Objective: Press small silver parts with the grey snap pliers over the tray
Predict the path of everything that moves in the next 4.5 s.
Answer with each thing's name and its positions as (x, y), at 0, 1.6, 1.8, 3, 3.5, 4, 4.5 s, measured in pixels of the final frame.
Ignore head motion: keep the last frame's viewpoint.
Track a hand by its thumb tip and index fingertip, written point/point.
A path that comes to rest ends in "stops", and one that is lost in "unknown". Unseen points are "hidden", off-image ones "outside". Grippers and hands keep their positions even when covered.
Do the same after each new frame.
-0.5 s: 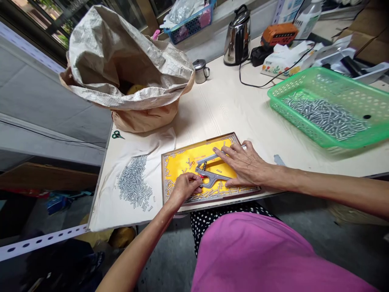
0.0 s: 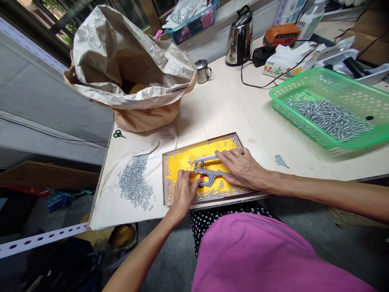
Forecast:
small silver part: hidden hidden hidden (196, 175) (199, 180) (199, 181) (199, 183)
left hand: (201, 178)/(197, 173) (143, 173)/(146, 175) (142, 176)/(145, 177) (197, 176)/(196, 177) (199, 181)/(199, 183) (201, 182)/(199, 184) (200, 184)/(199, 187)
right hand: (224, 173)/(215, 153) (228, 147)/(233, 149) (226, 151)/(230, 153) (220, 149)/(226, 153) (218, 148)/(223, 152) (218, 150)/(213, 151) (211, 152)/(207, 150)

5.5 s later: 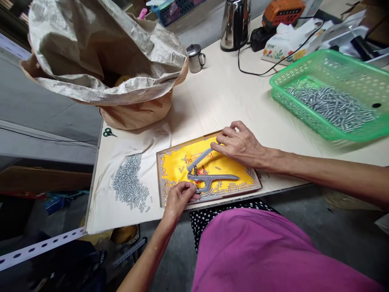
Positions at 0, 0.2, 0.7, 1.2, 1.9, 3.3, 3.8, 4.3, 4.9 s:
grey snap pliers: (204, 173) (205, 173) (206, 173) (206, 174) (209, 174) (209, 162) (206, 172) stops
left hand: (200, 185)/(195, 189) (200, 184)/(195, 188) (201, 185)/(197, 188) (198, 187)/(197, 190) (209, 181)/(205, 159) (148, 190)/(146, 195) (146, 200)/(149, 200) (190, 182)/(192, 182) (195, 182)/(196, 184)
right hand: (218, 143)/(216, 148) (221, 144)/(219, 149) (220, 145)/(218, 149) (218, 186)/(206, 153) (215, 174)/(202, 156) (234, 141)/(241, 142) (221, 151)/(229, 149) (216, 156)/(226, 151) (216, 151)/(224, 148)

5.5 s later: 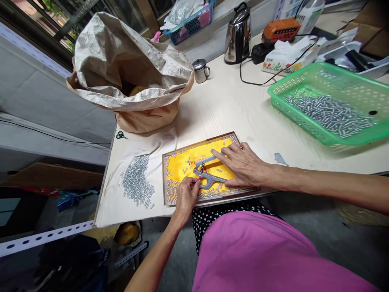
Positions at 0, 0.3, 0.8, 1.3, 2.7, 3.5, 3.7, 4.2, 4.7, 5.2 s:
grey snap pliers: (209, 173) (208, 172) (206, 171) (209, 164) (214, 167) (213, 173) (213, 173) (213, 175) (212, 175) (209, 175)
left hand: (199, 180)/(199, 184) (198, 181)/(199, 183) (205, 180)/(196, 166) (209, 168)/(208, 162) (151, 205)/(155, 203) (150, 208)/(151, 205) (148, 207)/(150, 205) (148, 201)/(150, 200) (149, 198)/(153, 198) (200, 181)/(199, 184)
right hand: (223, 180)/(213, 152) (222, 175)/(213, 153) (220, 168)/(209, 156) (219, 159)/(216, 162) (230, 149)/(237, 150) (231, 158)/(237, 156) (231, 159)/(238, 158) (230, 160)/(237, 160) (227, 160)/(235, 159) (220, 155)/(229, 153)

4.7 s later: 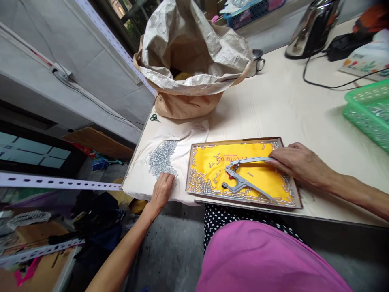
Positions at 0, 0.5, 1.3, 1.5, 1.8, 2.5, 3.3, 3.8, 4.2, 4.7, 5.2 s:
grey snap pliers: (243, 175) (241, 173) (239, 169) (239, 170) (242, 172) (238, 169) (246, 162) (245, 155) (249, 165) (246, 171) (246, 171)
left hand: (173, 179)/(175, 180) (227, 178)/(224, 180) (230, 178)/(227, 181) (230, 179)/(227, 182) (232, 179)/(227, 182) (233, 177)/(225, 159) (245, 163)/(245, 152) (255, 176)/(258, 173) (169, 176)/(170, 178) (169, 180)/(170, 184) (209, 175)/(209, 177)
right hand: (267, 163)/(275, 165) (262, 156)/(270, 156) (256, 150)/(255, 149) (250, 157)/(251, 147) (250, 186)/(249, 151) (249, 176)/(243, 154) (251, 160)/(255, 155) (273, 141)/(277, 142) (283, 150)/(288, 151) (272, 155)/(278, 157) (272, 151)/(275, 153)

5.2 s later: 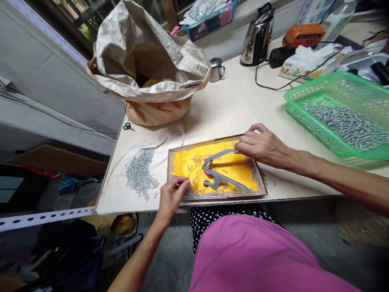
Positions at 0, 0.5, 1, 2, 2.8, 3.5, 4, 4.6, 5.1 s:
grey snap pliers: (218, 171) (218, 169) (218, 169) (218, 172) (219, 164) (223, 161) (219, 165) (219, 165) (216, 169)
small silver part: (189, 180) (205, 177) (206, 178) (205, 180) hidden hidden hidden hidden hidden
left hand: (187, 181)/(187, 182) (206, 177)/(207, 179) (207, 177)/(206, 182) (204, 178)/(203, 181) (218, 169)/(217, 163) (226, 178)/(229, 176) (150, 179)/(151, 177) (145, 182)/(150, 184) (195, 175)/(193, 174)
right hand: (236, 150)/(240, 150) (233, 148)/(237, 148) (227, 165)/(230, 147) (232, 179)/(227, 160) (227, 162)/(225, 164) (235, 148)/(240, 149) (239, 146)/(243, 148) (237, 148)/(242, 149) (230, 149)/(236, 149)

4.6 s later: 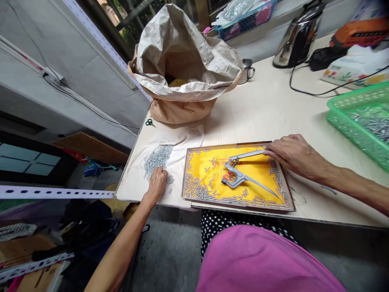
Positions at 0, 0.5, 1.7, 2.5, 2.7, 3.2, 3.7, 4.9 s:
grey snap pliers: (241, 170) (238, 173) (237, 175) (234, 176) (235, 177) stops
small silver part: hidden (214, 175) (223, 179) (221, 183) stops
left hand: (163, 175)/(166, 178) (215, 176)/(212, 175) (221, 182)/(222, 183) (220, 185)/(220, 186) (220, 186)/(219, 188) (220, 186)/(220, 189) stops
right hand: (266, 154)/(270, 157) (258, 155)/(263, 156) (255, 155)/(254, 154) (253, 159)/(252, 158) (245, 184)/(247, 158) (245, 192)/(246, 162) (249, 192)/(248, 163) (246, 193)/(246, 164)

